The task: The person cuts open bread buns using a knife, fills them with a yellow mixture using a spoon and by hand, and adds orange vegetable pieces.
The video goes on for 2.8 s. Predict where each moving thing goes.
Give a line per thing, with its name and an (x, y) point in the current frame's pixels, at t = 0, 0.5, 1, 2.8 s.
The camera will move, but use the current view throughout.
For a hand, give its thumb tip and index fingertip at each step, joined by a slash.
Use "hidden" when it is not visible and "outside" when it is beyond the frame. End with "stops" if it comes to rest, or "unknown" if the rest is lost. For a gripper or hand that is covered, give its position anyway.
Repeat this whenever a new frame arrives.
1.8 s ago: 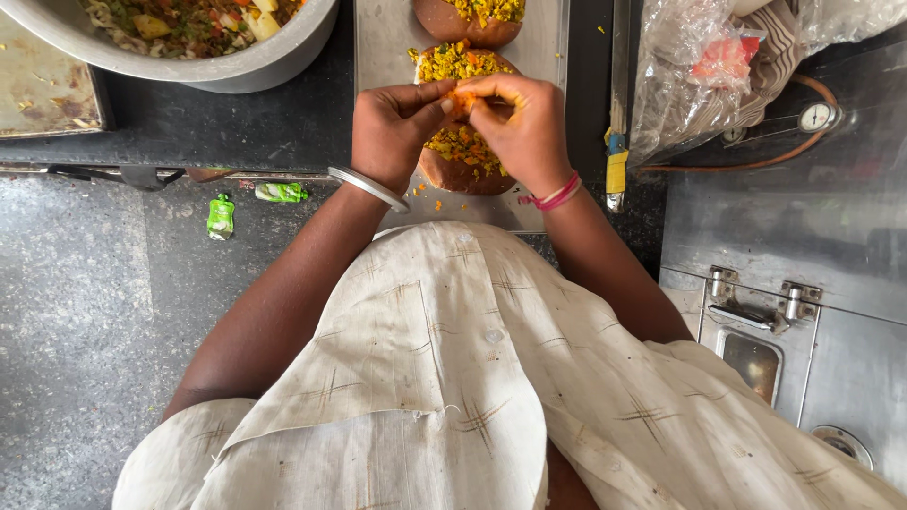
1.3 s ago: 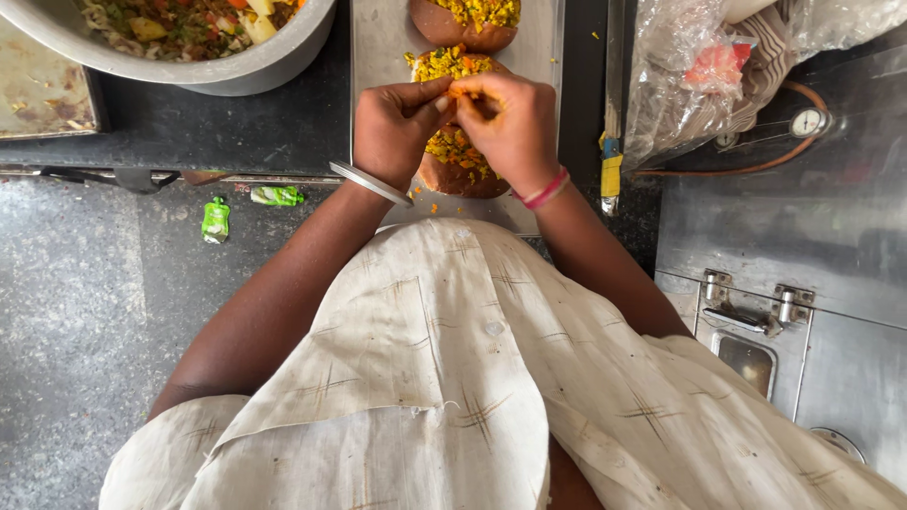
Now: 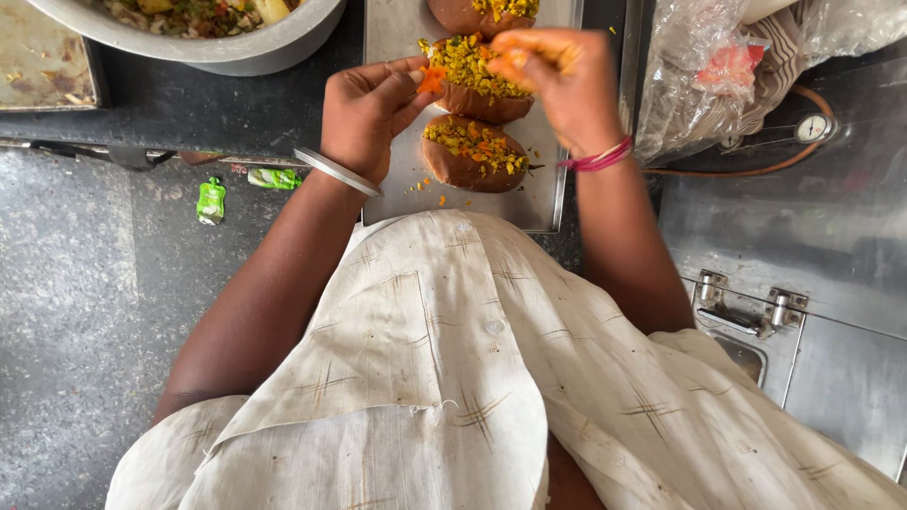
orange vegetable pieces: (431, 79) (417, 79) (412, 89) hidden
left hand: (413, 76)/(425, 71) (398, 74)/(409, 65) (395, 81)/(406, 71) outside
right hand: (514, 54)/(504, 37) (549, 7)/outside (631, 7)/(664, 7) outside

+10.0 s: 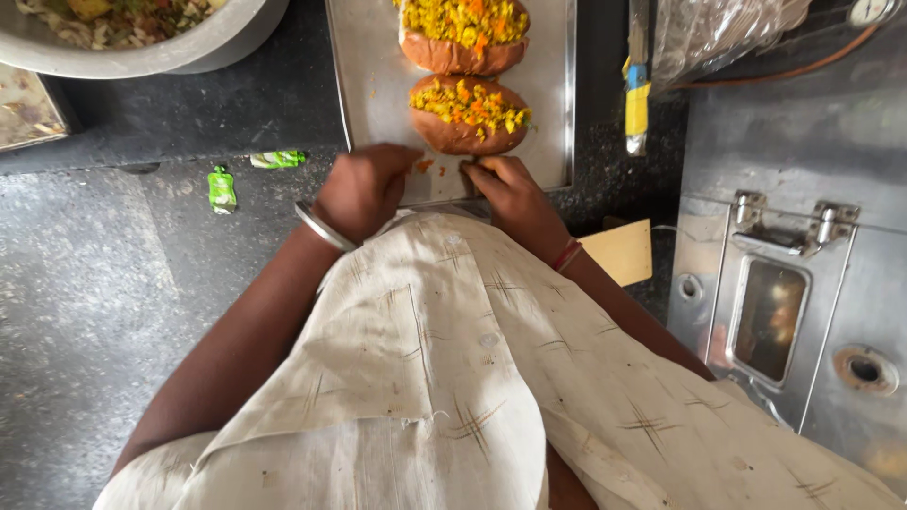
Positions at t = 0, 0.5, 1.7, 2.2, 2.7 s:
rectangular steel tray: (453, 50) (453, 50) (453, 50) outside (441, 14)
bread bun with yellow filling: (468, 115) (468, 115) (468, 115) (468, 115) (428, 72)
bread bun with yellow filling: (463, 33) (463, 33) (463, 33) (463, 33) (445, 28)
left hand: (402, 177)/(420, 160) (383, 170)/(385, 153) (384, 67)/(370, 38) (342, 75)/(336, 71) (318, 112)/(319, 120)
right hand: (487, 198)/(469, 167) (404, 188)/(398, 159) outside outside (543, 90)/(516, 102)

